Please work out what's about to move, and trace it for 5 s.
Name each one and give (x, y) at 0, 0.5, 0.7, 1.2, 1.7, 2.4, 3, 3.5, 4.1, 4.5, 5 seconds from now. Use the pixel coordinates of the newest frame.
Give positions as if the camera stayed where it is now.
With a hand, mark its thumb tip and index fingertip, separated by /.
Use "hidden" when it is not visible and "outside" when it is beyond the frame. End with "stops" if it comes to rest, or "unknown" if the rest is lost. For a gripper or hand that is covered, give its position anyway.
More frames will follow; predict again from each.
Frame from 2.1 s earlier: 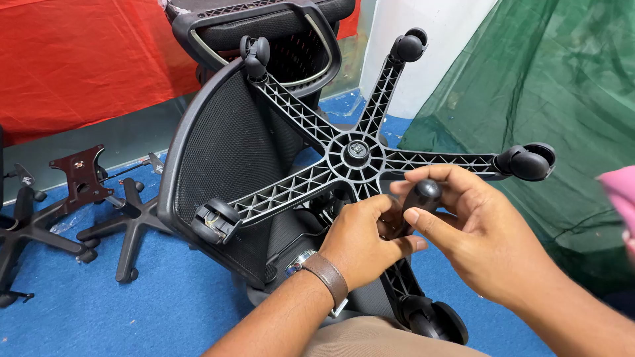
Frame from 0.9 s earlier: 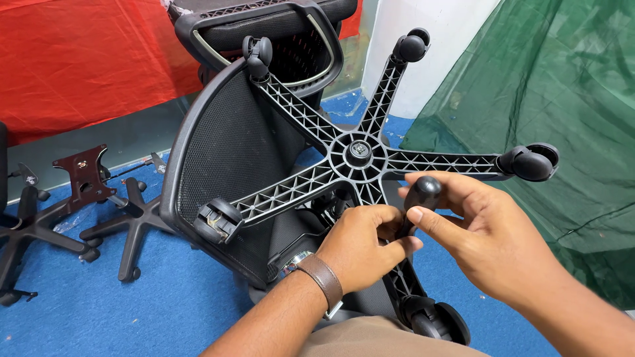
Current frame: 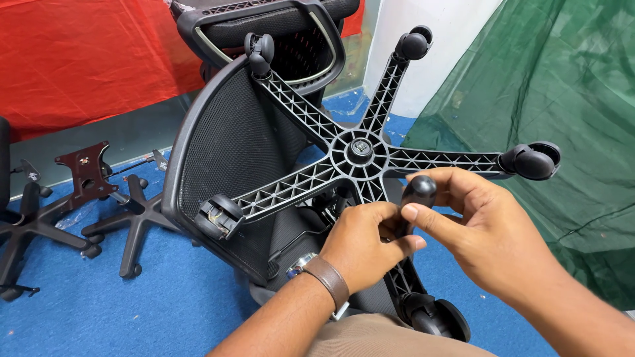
black-handled screwdriver: (413, 204) (417, 206) (412, 205) (418, 203) (419, 203) (418, 214) (427, 211) (407, 209) (416, 210) stops
left hand: (418, 245)/(404, 229) (418, 246)/(403, 233) (419, 244)/(408, 232) (420, 242)/(412, 230) (416, 246)/(409, 233) (417, 250)/(409, 242) (422, 252)/(411, 237) (415, 248)/(403, 232) (414, 248)/(410, 231) (411, 251)/(405, 241) (417, 256)/(400, 237)
right hand: (411, 211)/(414, 187) (410, 212)/(415, 190) (410, 211)/(397, 179) (414, 208)/(405, 184) (415, 208)/(407, 179) (416, 232)/(398, 189) (408, 214)/(413, 164) (410, 219)/(405, 183) (411, 218)/(401, 190) (407, 218)/(406, 189) (411, 222)/(412, 199)

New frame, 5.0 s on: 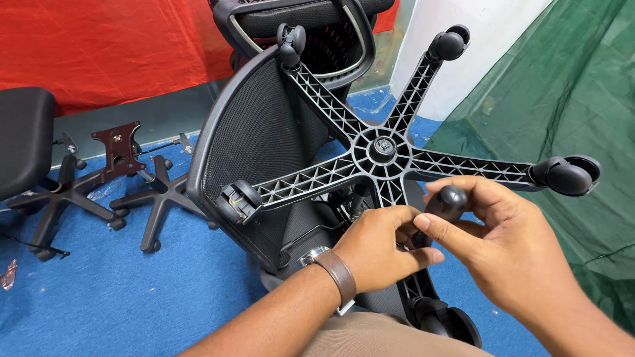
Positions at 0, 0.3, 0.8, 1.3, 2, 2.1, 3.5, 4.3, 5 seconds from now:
black-handled screwdriver: (438, 209) (435, 209) (424, 213) (432, 211) (460, 202) (468, 197) (449, 208) (437, 208) (457, 212)
left hand: (437, 260)/(420, 239) (435, 252)/(425, 237) (434, 252)/(413, 242) (433, 253)/(419, 245) (426, 258)/(422, 239) (425, 255)/(423, 240) (445, 239)/(435, 225) (440, 242)/(421, 231) (448, 243)/(442, 227)
right hand: (433, 225)/(435, 202) (430, 221)/(430, 188) (424, 228)/(413, 191) (426, 219)/(416, 183) (456, 195)/(456, 167) (463, 192)/(465, 162) (438, 220)/(426, 179) (431, 218)/(441, 191) (446, 220)/(433, 172)

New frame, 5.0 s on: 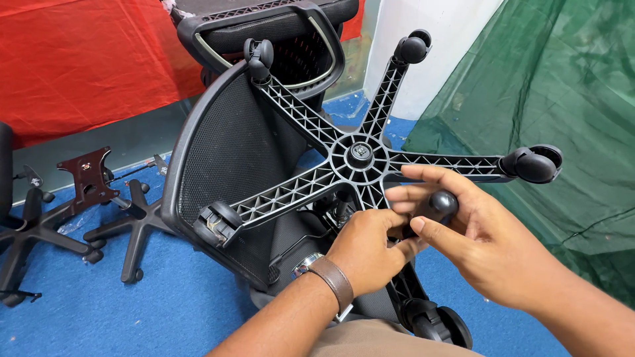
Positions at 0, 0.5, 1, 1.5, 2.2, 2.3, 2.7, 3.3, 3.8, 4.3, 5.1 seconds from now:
black-handled screwdriver: (431, 213) (422, 202) (431, 208) (423, 205) (412, 208) (414, 209) (409, 209) (426, 205) (417, 210) (427, 211) (408, 201)
left hand: (425, 244)/(419, 229) (424, 237)/(419, 220) (421, 242)/(418, 230) (423, 236)/(414, 214) (420, 241)/(417, 222) (420, 240)/(416, 223) (416, 238)/(404, 216) (417, 241)/(409, 231) (418, 241)/(413, 217) (422, 242)/(405, 224) (414, 237)/(410, 221)
right hand: (419, 223)/(404, 177) (422, 212)/(416, 176) (421, 215)/(414, 183) (417, 217)/(412, 185) (416, 219)/(415, 198) (420, 219)/(417, 200) (406, 221)/(391, 187) (416, 215)/(406, 187) (412, 222)/(408, 192) (410, 217)/(413, 195) (411, 211)/(400, 181)

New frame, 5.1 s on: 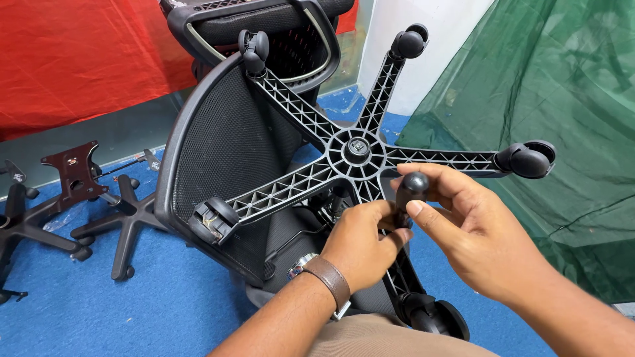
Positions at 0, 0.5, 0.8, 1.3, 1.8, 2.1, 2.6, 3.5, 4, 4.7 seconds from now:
black-handled screwdriver: (406, 198) (416, 201) (421, 205) (413, 200) (422, 197) (426, 206) (425, 201) (436, 143) (405, 152) (405, 167)
black five-star chair base with casters: (356, 151) (356, 151) (356, 151) (356, 151) (356, 151) (356, 151) (356, 151) (362, 155) (368, 153) (367, 159)
left hand: (411, 234)/(407, 218) (414, 238)/(409, 225) (421, 237)/(408, 220) (421, 238)/(408, 221) (419, 237)/(407, 224) (427, 242)/(411, 221) (416, 249)/(389, 231) (417, 259)/(419, 267) (450, 267)/(434, 268) (406, 192)/(406, 175)
right hand: (410, 208)/(398, 178) (409, 209)/(403, 180) (406, 212)/(404, 191) (403, 208)/(401, 181) (414, 205)/(413, 184) (405, 213)/(406, 203) (405, 207)/(406, 188) (419, 138)/(427, 112) (386, 153)/(397, 131) (389, 165)/(407, 147)

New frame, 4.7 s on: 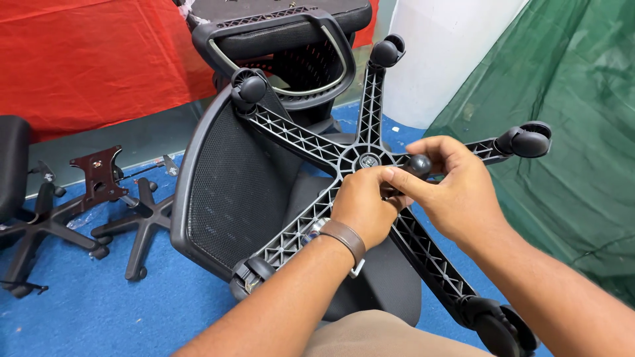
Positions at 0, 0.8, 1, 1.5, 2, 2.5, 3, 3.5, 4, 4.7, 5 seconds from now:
black-handled screwdriver: (407, 176) (409, 180) (407, 177) (393, 174) (394, 167) (399, 168) (400, 171) (400, 166) (404, 171) (413, 165) (420, 149)
left hand: (407, 200)/(408, 183) (408, 204)/(402, 196) (408, 199)/(404, 185) (400, 199)/(394, 196) (401, 197)/(394, 189) (405, 199)/(394, 189) (406, 198)/(393, 189) (408, 196)/(398, 191) (411, 198)/(393, 187) (319, 250)/(309, 232) (311, 263)/(302, 252)
right hand: (391, 172)/(410, 156) (392, 179)/(384, 148) (388, 174)/(402, 153) (386, 178)/(387, 157) (394, 174)/(389, 149) (389, 174)/(393, 155) (391, 178)/(391, 153) (395, 174)/(395, 151) (389, 177)/(394, 156) (408, 167)/(407, 145) (417, 147)/(417, 127)

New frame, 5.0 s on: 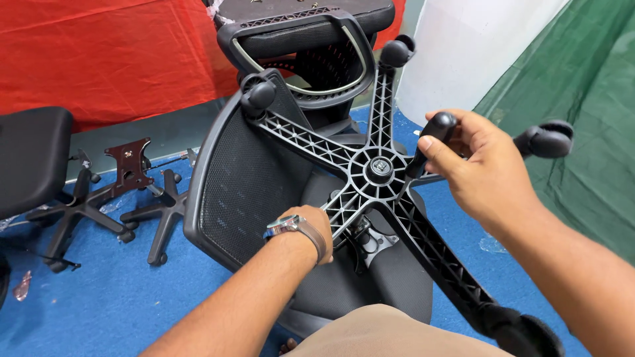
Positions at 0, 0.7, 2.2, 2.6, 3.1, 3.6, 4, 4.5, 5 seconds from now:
black-handled screwdriver: (428, 145) (398, 149) (395, 147) (395, 147) (399, 147) (401, 144) (403, 141) (404, 143) (427, 120)
left hand: (317, 254)/(309, 243) (375, 199)/(352, 183) (401, 176)/(394, 164) (405, 176)/(396, 163) (406, 176)/(398, 165) (405, 170)/(404, 163) (405, 171)/(403, 158) (405, 172)/(403, 160) (365, 184)/(349, 170)
right hand: (424, 143)/(425, 123) (394, 147)/(396, 125) (389, 153)/(404, 139) (391, 152)/(404, 138) (391, 153)/(393, 137) (397, 149)/(398, 129) (403, 146)/(399, 128) (404, 147)/(397, 127) (429, 106)/(431, 88)

